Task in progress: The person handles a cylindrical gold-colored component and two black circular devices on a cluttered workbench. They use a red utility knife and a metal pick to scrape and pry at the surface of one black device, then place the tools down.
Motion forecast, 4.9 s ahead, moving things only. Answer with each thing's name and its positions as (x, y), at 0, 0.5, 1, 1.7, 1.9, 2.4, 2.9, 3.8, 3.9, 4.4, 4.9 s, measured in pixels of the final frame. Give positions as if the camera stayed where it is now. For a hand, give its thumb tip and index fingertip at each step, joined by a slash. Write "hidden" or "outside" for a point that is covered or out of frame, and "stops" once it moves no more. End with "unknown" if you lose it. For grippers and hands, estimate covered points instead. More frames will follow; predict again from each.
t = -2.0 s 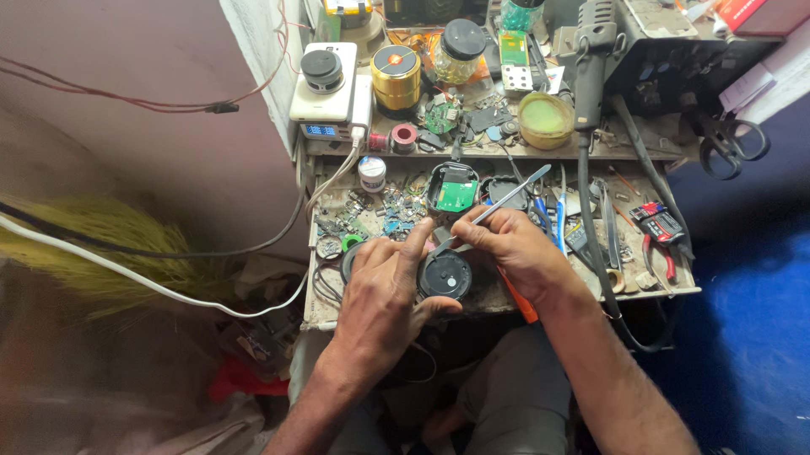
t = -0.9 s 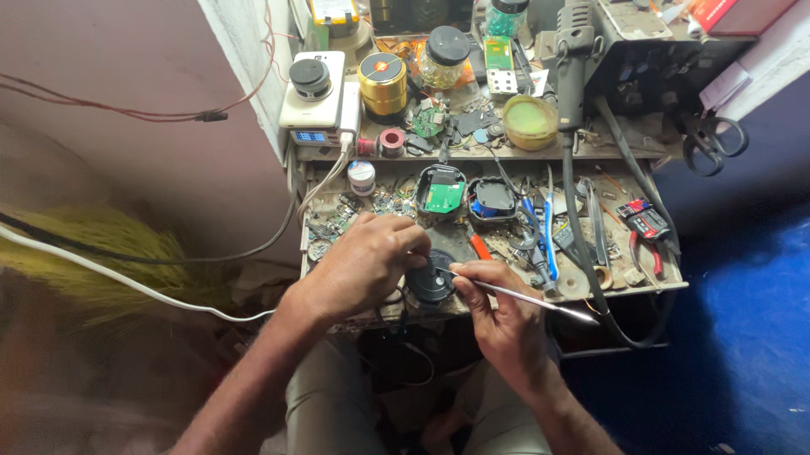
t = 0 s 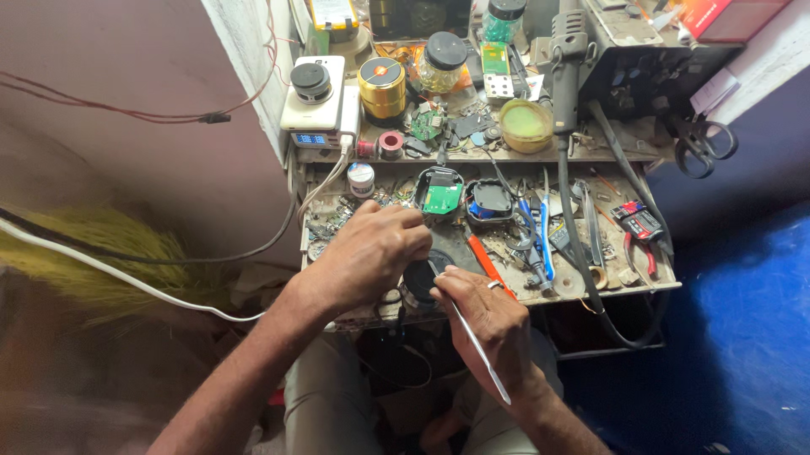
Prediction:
flat metal pry tool: (470, 332) (454, 340) (455, 340) (490, 316) (503, 329) (503, 333) (495, 330) (505, 314) (500, 318) (502, 302) (485, 331)
left hand: (415, 259)/(416, 256) (415, 259)/(413, 252) (396, 265)/(404, 260) (397, 276)/(416, 263) (397, 280)/(417, 252) (420, 320)/(416, 240) (415, 314)/(414, 244) stops
right hand: (438, 291)/(443, 280) (439, 296)/(437, 280) (438, 294)/(437, 280) (440, 285)/(448, 269) (450, 304)/(453, 285) (445, 317)/(444, 303) (435, 313)/(436, 300) (442, 303)/(443, 291) (440, 309)/(440, 297) (438, 307)/(437, 295) (428, 306)/(429, 298)

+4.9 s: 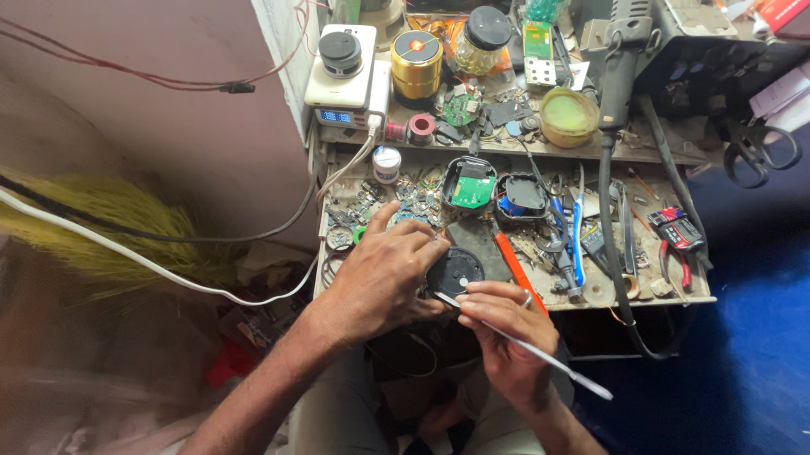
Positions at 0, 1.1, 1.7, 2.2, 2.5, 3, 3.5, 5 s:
flat metal pry tool: (523, 344) (541, 343) (531, 353) (520, 358) (552, 332) (537, 333) (508, 362) (509, 357)
right hand: (459, 311)/(463, 303) (471, 317)/(472, 309) (478, 317)/(469, 314) (477, 313)/(465, 312) (476, 307)/(478, 300) (467, 311)/(468, 306) (463, 311)/(456, 309) (459, 308)/(452, 304)

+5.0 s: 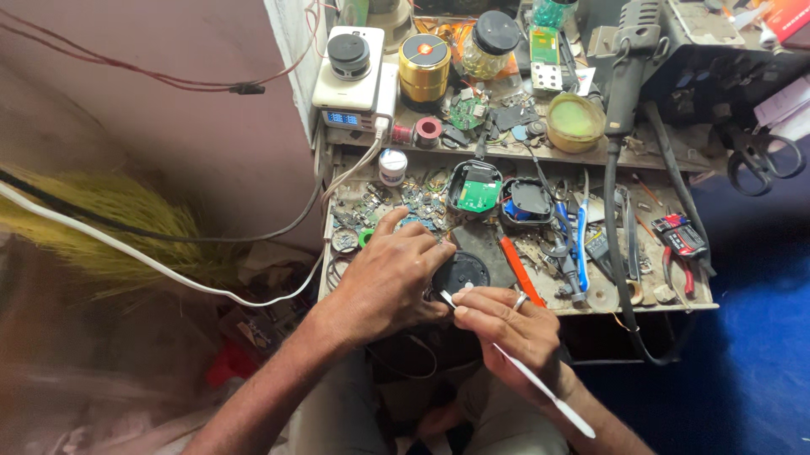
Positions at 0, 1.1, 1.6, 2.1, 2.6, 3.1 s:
flat metal pry tool: (518, 364) (558, 337) (550, 339) stops
left hand: (443, 316)/(451, 247) (451, 298)/(440, 289) (456, 315)/(445, 289) (446, 297)/(446, 286) (444, 281)/(445, 271) (439, 276)/(437, 270)
right hand: (467, 314)/(461, 310) (488, 300)/(492, 289) (485, 300)/(492, 290) (482, 299)/(491, 290) (482, 300)/(490, 292) (483, 305)/(488, 296)

